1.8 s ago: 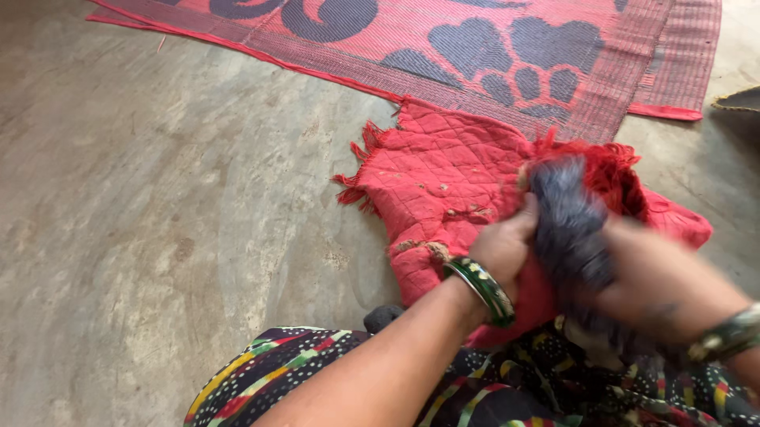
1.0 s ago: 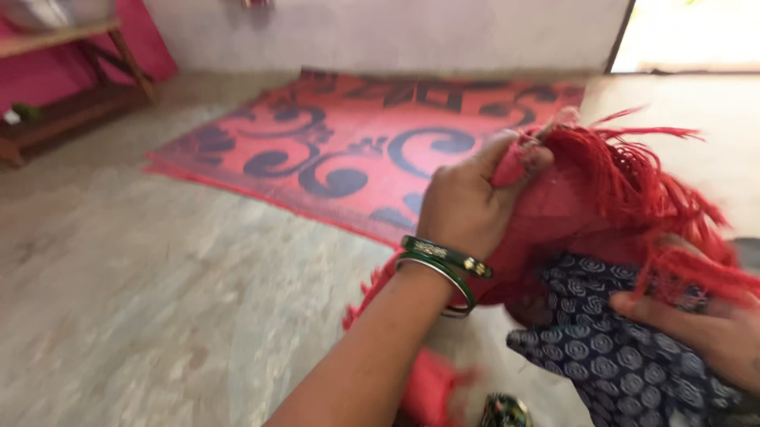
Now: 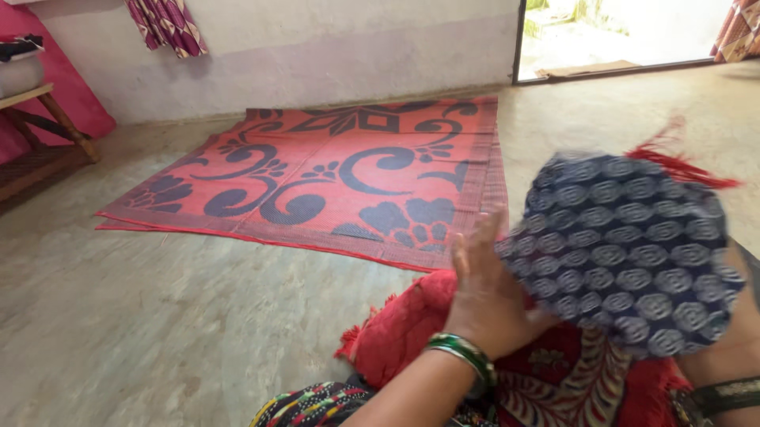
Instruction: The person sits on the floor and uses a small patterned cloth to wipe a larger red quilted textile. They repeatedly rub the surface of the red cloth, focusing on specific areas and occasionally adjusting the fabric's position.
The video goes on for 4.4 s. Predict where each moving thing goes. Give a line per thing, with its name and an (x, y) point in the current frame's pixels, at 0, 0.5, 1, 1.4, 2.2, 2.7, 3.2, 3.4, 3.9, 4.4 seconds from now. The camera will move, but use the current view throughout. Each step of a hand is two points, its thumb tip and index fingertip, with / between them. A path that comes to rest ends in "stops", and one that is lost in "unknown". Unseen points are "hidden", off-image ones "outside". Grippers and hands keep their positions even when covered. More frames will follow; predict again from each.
red quilted fringed mat: (546, 362) (506, 255) (519, 305) (517, 277) (523, 277) (523, 321) (513, 347) (480, 333) (487, 291) (475, 285)
small navy patterned cloth: (623, 249) (516, 357) (431, 381) stops
left hand: (541, 292)/(513, 228) (433, 201)/(419, 155) (492, 197)/(502, 189) (365, 235)/(383, 211) (426, 237)/(417, 228) (425, 277)/(444, 255) (407, 288)/(430, 273) (440, 291)/(459, 278) (416, 271)/(418, 246) (446, 265)/(443, 261)
right hand: (631, 231)/(602, 223) (532, 332)/(527, 290) (528, 218)/(536, 164) (577, 172)/(576, 155) (569, 220)/(556, 193) (542, 258)/(542, 239) (543, 283)/(530, 274) (515, 281)/(515, 243) (548, 255)/(539, 237) (502, 299)/(500, 265)

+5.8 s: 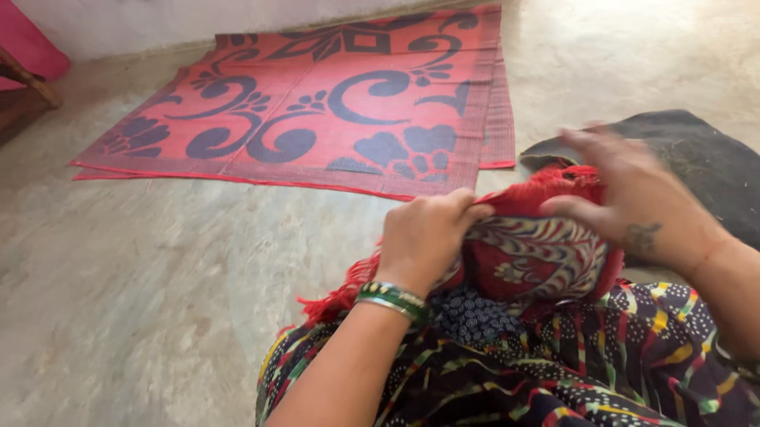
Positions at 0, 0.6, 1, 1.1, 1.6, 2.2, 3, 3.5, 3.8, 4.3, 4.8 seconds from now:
red quilted fringed mat: (522, 249) (531, 219) (520, 241) (524, 231) (552, 261) (514, 239) (533, 251) (537, 233) (525, 222) (453, 263) (448, 261)
small navy patterned cloth: (473, 314) (473, 314) (473, 314) (473, 314) (473, 314) (473, 314) (473, 314) (473, 314) (473, 314) (441, 333) (458, 317)
left hand: (493, 207)/(473, 208) (411, 190)/(424, 171) (421, 223)/(447, 202) (436, 206)/(453, 186) (515, 232)/(498, 206) (425, 219)/(442, 206) (452, 240)/(473, 206) (467, 260)/(448, 203) (425, 191)/(439, 193) (416, 213)/(431, 219) (420, 245)/(420, 224)
right hand: (550, 216)/(561, 144) (588, 165)/(586, 141) (589, 191)/(570, 173) (580, 188)/(565, 172) (549, 212)/(536, 182) (571, 241)/(538, 225) (539, 201)/(529, 187) (544, 178)/(530, 172) (555, 117)/(558, 123) (478, 337)/(474, 311) (507, 300)/(497, 292)

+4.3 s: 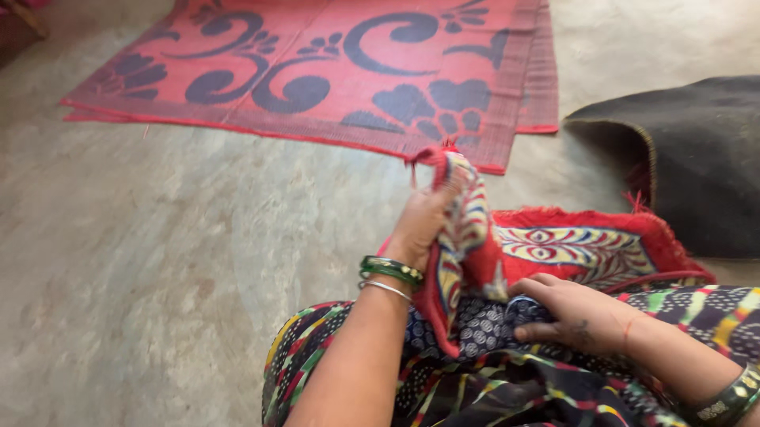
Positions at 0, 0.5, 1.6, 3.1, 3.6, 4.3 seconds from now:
red quilted fringed mat: (499, 243) (483, 237) (478, 241) (475, 244) (484, 206) (483, 191)
small navy patterned cloth: (481, 326) (492, 302) (503, 168) (509, 227) (530, 261) (516, 172)
left hand: (458, 179)/(474, 187) (452, 216)/(453, 191) (485, 221)/(487, 187) (451, 185)/(467, 172) (507, 210)/(465, 166) (473, 228)/(476, 198)
right hand: (517, 328)/(512, 297) (544, 283)/(530, 273) (522, 192)/(521, 172) (515, 247)/(505, 185) (510, 215)/(500, 217) (557, 146)/(545, 147)

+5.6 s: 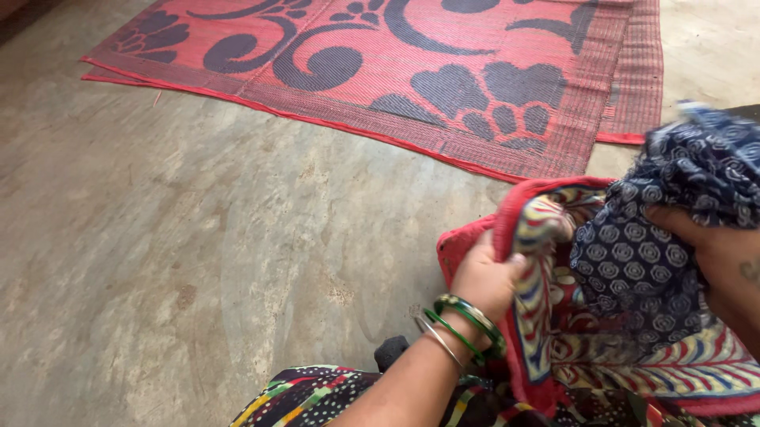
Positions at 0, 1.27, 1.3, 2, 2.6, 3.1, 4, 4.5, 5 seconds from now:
red quilted fringed mat: (552, 297) (551, 214) (551, 211) (570, 243) (532, 234) (490, 228) (507, 282) (669, 242) (567, 222)
small navy patterned cloth: (665, 225) (567, 293) (567, 289) (597, 361) (624, 287) (577, 243) (603, 209) (553, 245) (569, 322)
left hand: (526, 258)/(528, 231) (492, 226)/(498, 207) (489, 223)/(495, 203) (529, 225)/(544, 207) (564, 278)/(558, 240) (512, 241)/(506, 225) (507, 220)/(532, 211) (516, 237)/(538, 228) (442, 176)/(487, 178)
right hand: (639, 220)/(660, 188) (596, 319)/(579, 275) (599, 310)/(580, 260) (543, 326)/(529, 267) (616, 238)/(592, 242) (585, 281)/(585, 197) (598, 259)/(643, 197) (591, 294)/(586, 254) (604, 338)/(551, 264)

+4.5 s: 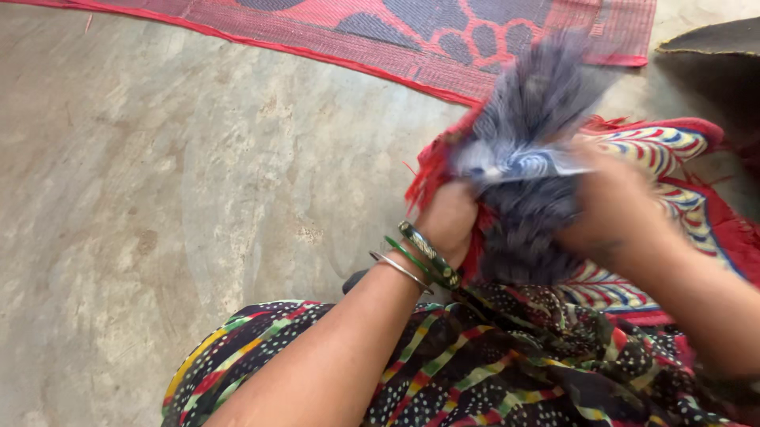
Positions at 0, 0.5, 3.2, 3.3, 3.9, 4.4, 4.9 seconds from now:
red quilted fringed mat: (647, 160) (542, 139) (508, 210) (509, 217) (554, 127) (549, 127) (521, 134)
small navy patterned cloth: (528, 172) (540, 251) hidden hidden (481, 199) (510, 205) (514, 214)
left hand: (489, 163)/(513, 153) (407, 91)/(458, 93) (471, 138)/(486, 155) (467, 138)/(483, 153) (481, 154)/(487, 160) (463, 142)/(479, 141) (476, 157)/(483, 166)
right hand: (563, 220)/(561, 180) (573, 264)/(526, 194) unknown

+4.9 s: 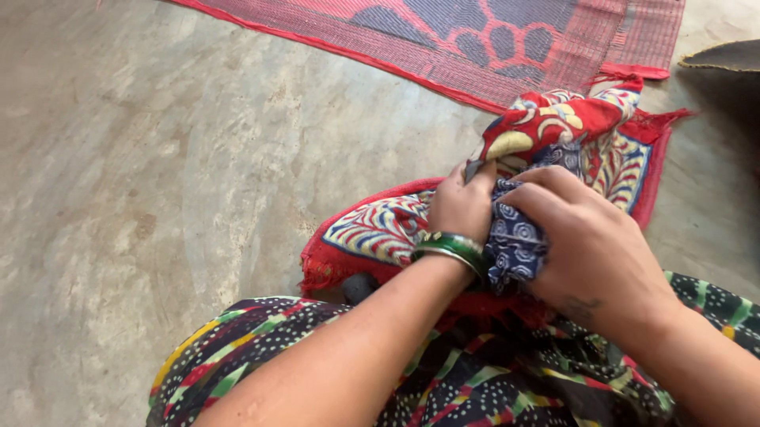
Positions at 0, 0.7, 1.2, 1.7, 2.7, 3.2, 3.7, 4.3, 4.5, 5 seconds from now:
red quilted fringed mat: (534, 142) (553, 138) (534, 149) (656, 137) outside (687, 122) outside (590, 211) outside outside
small navy patterned cloth: (522, 225) (557, 252) (580, 244) outside outside outside outside hidden (662, 124) hidden
left hand: (486, 163)/(492, 173) (487, 163)/(498, 171) (520, 141)/(522, 159) outside outside outside outside (681, 10)/(630, 10) outside unknown
right hand: (536, 250)/(520, 200) (544, 266)/(541, 221) (547, 229)/(567, 126) outside outside outside outside unknown

